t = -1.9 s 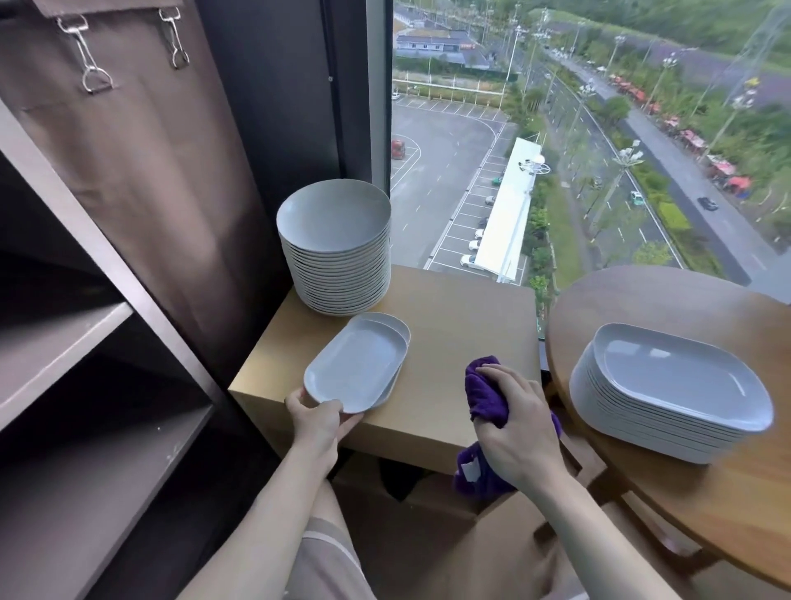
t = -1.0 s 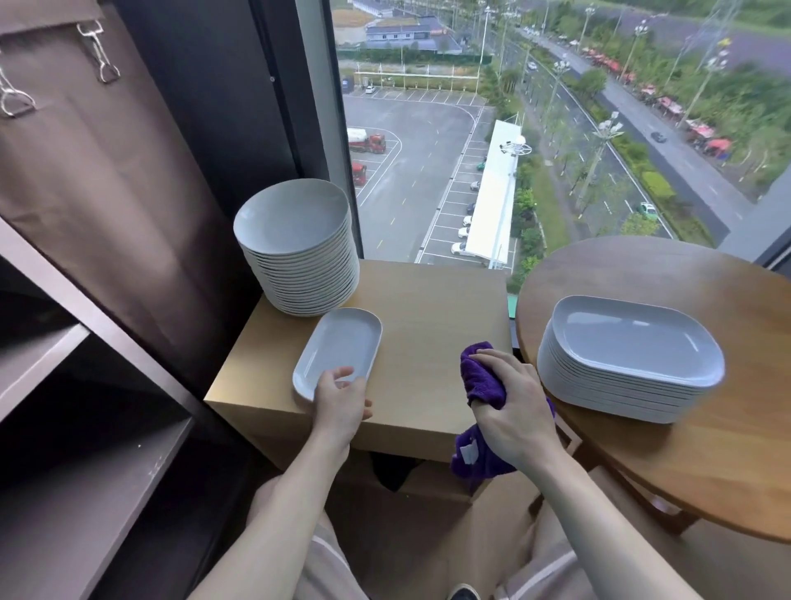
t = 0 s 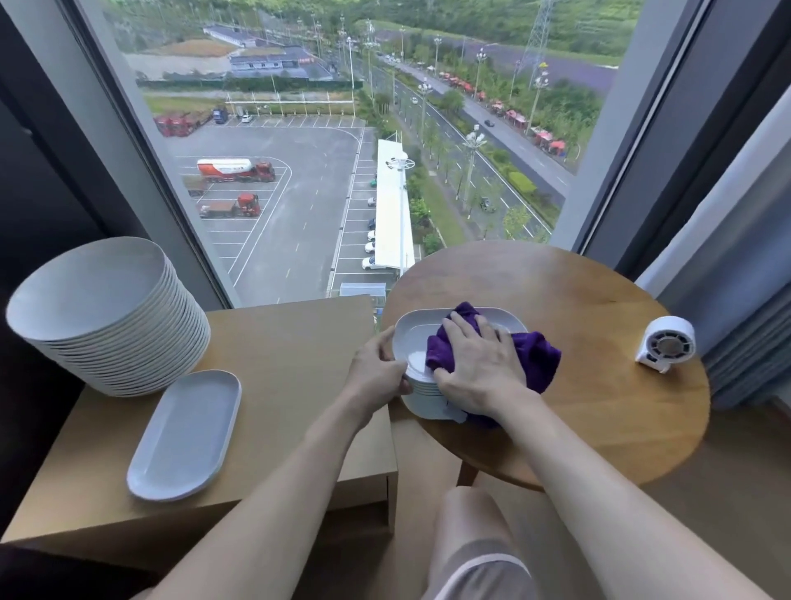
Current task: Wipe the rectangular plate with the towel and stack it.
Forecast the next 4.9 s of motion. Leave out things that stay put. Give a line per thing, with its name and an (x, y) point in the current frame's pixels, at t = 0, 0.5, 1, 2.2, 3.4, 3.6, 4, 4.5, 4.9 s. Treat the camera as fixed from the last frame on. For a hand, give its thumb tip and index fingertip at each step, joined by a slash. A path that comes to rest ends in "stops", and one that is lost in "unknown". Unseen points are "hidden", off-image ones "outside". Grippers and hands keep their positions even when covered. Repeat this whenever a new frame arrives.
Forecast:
purple towel: (492, 354) (449, 354) (469, 356) (483, 348) (484, 358) (447, 359) (488, 375) (483, 348) (448, 366)
left hand: (400, 369)/(397, 328) (398, 367)/(406, 332) (401, 362)/(403, 329) (399, 365)/(409, 331) (409, 364)/(401, 330) (406, 359)/(400, 331) (403, 363)/(399, 328) (404, 363)/(400, 329) (405, 366)/(417, 352)
right hand: (435, 365)/(446, 317) (410, 388)/(405, 339) (445, 355)/(474, 351) (407, 354)/(447, 311) (457, 404)/(443, 326) (433, 399)/(406, 330) (502, 410)/(449, 360) (458, 365)/(440, 328) (421, 373)/(405, 366)

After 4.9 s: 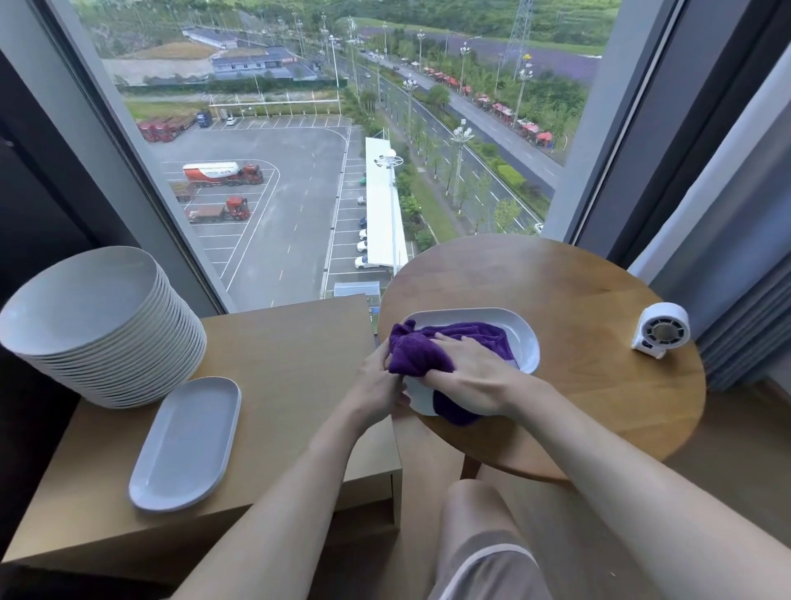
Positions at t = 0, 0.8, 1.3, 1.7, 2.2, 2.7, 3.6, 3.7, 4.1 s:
purple towel: (447, 361) (487, 345) (449, 363) (508, 372) (505, 354) (505, 354) (372, 342) (347, 351) (300, 407)
white rounded rectangular plate: (470, 343) (463, 345) (469, 342) (465, 343) (458, 338) (457, 333) (292, 355) (272, 364) (194, 414)
left hand: (405, 363)/(416, 349) (409, 360)/(401, 328) (411, 355)/(407, 341) (403, 363)/(402, 327) (413, 350)/(415, 335) (405, 346)/(399, 317) (219, 411)/(207, 378) (196, 424)/(186, 391) (144, 487)/(114, 462)
right hand: (420, 370)/(405, 364) (436, 346)/(440, 324) (432, 365)/(432, 371) (516, 397)/(486, 355) (497, 359)/(495, 334) (501, 370)/(497, 341) (368, 341)/(362, 320) (343, 350)/(340, 334) (302, 389)/(297, 391)

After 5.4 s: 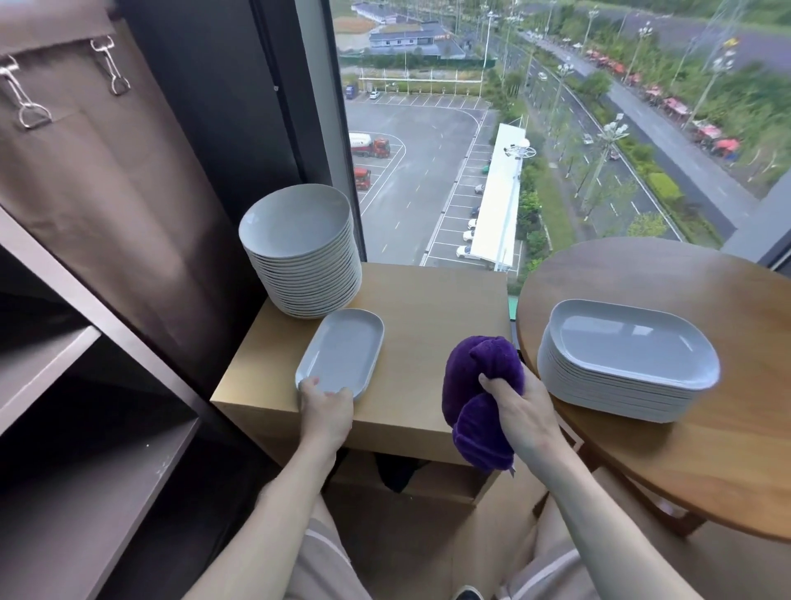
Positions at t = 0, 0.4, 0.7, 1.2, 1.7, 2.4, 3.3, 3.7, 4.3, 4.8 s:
purple towel: (480, 396) (622, 342) outside (662, 336) (618, 332) (666, 332) (674, 343) (625, 326) (675, 357) (660, 332)
white rounded rectangular plate: (633, 344) (633, 344) (633, 344) (643, 338) (653, 342) stops
left hand: (338, 395)/(319, 377) (492, 343)/(503, 339) (555, 332)/(555, 324) (560, 339)/(574, 327) (570, 336)/(580, 331) (563, 339)/(571, 307) (554, 350)/(561, 313) (570, 339)/(557, 313) (571, 336)/(563, 314) (564, 339)/(575, 311)
right hand: (481, 377)/(478, 377) (635, 321)/(629, 318) (774, 287)/(773, 262) (613, 352)/(627, 316) (603, 362)/(574, 330) (617, 352)/(613, 313) (665, 372)/(656, 361) (581, 351)/(568, 316) (664, 401)/(640, 367) (610, 361)/(599, 314)

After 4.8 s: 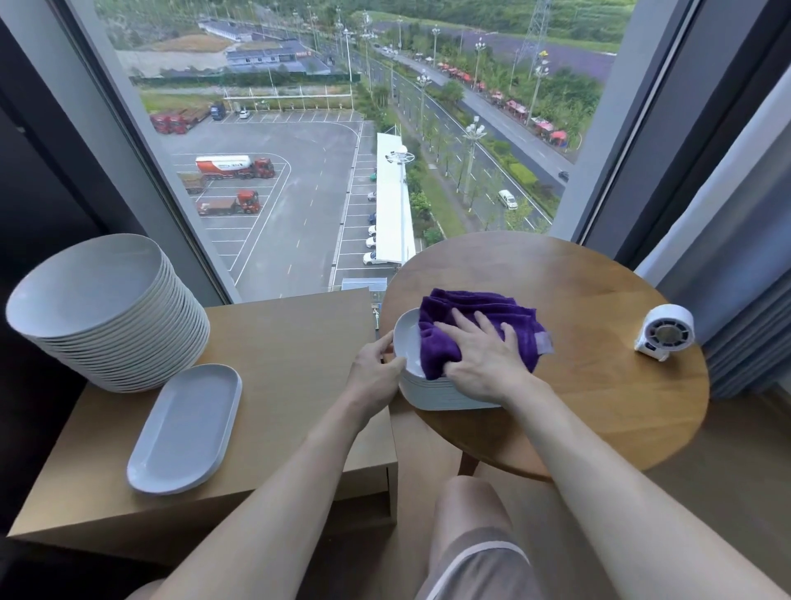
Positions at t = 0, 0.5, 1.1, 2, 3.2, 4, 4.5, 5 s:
purple towel: (482, 327) (469, 350) (490, 328) (504, 343) (466, 321) (309, 366) (311, 444) (311, 441)
white rounded rectangular plate: (463, 343) (464, 342) (461, 343) (463, 341) (433, 330) (213, 393) (180, 420) (191, 419)
left hand: (404, 352)/(410, 322) (407, 351)/(413, 330) (403, 356)/(417, 332) (401, 352)/(405, 329) (379, 345)/(374, 317) (155, 450)/(129, 423) (154, 477)/(109, 470) (148, 494)/(160, 482)
right hand: (446, 364)/(434, 319) (461, 401)/(440, 363) (464, 363)/(449, 329) (495, 377)/(488, 364) (474, 346)/(477, 310) (316, 325)/(320, 324) (313, 413)/(320, 403) (311, 409)/(317, 399)

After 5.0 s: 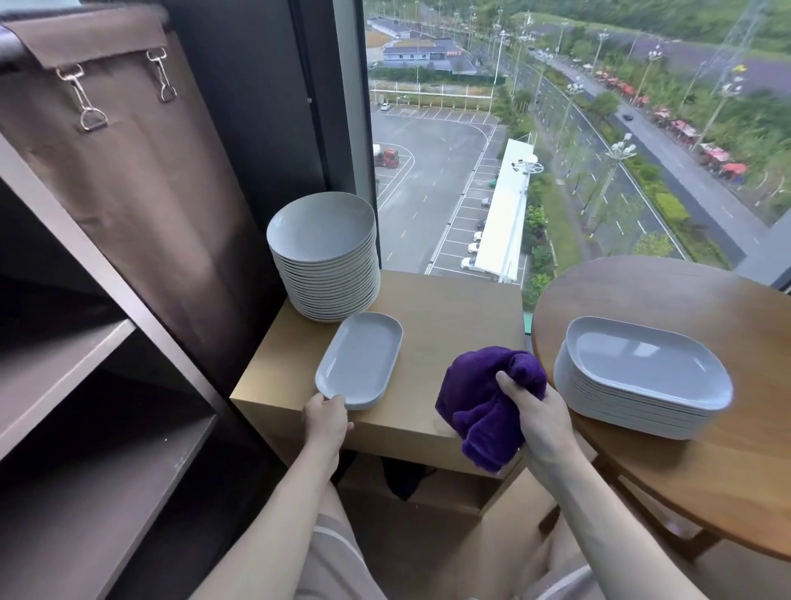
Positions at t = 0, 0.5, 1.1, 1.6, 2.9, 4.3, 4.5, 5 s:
purple towel: (487, 403) (541, 376) outside (703, 367) (711, 380) (708, 383) (689, 369) (656, 364)
white rounded rectangular plate: (648, 362) (648, 362) (648, 362) (668, 355) (661, 358) (659, 358) (657, 358) (663, 358)
left hand: (333, 403)/(344, 396) (408, 352)/(415, 345) (561, 344)/(562, 334) (584, 356)/(600, 319) (579, 365)/(587, 332) (578, 365)/(572, 336) (578, 367)/(570, 337) (578, 360)/(572, 337)
right hand: (495, 375)/(498, 369) (555, 368)/(558, 344) outside (665, 380)/(675, 366) (695, 388)/(707, 402) (700, 386)/(711, 402) (668, 368)/(666, 368) (597, 352)/(588, 345)

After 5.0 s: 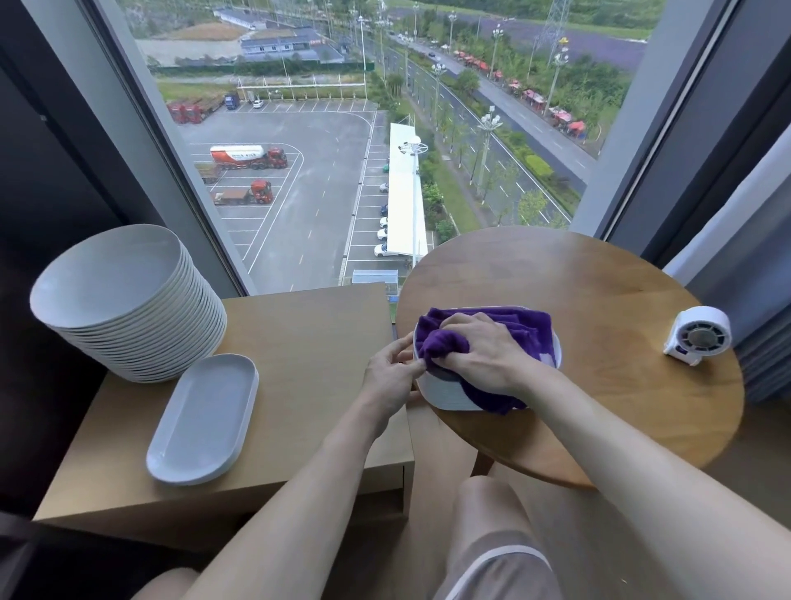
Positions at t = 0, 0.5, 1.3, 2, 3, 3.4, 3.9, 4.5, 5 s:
purple towel: (488, 346) (518, 353) (485, 342) (536, 352) (522, 357) (541, 350) (537, 348) (547, 351) (420, 341)
white rounded rectangular plate: (487, 343) (483, 344) (488, 342) (482, 344) (488, 346) (486, 343) (482, 340) (458, 327) (296, 337)
left hand: (425, 358)/(419, 334) (424, 356)/(419, 332) (423, 357)/(415, 332) (419, 368)/(417, 334) (421, 357)/(418, 327) (427, 359)/(421, 327) (423, 353)/(427, 344) (398, 347)/(396, 322) (251, 383)/(231, 353)
right hand: (434, 349)/(429, 341) (505, 367)/(506, 362) (419, 342)/(423, 333) (506, 343)/(515, 349) (482, 379)/(494, 382) (530, 359)/(536, 339) (517, 366)/(531, 338) (532, 357)/(552, 343) (427, 310)/(443, 298)

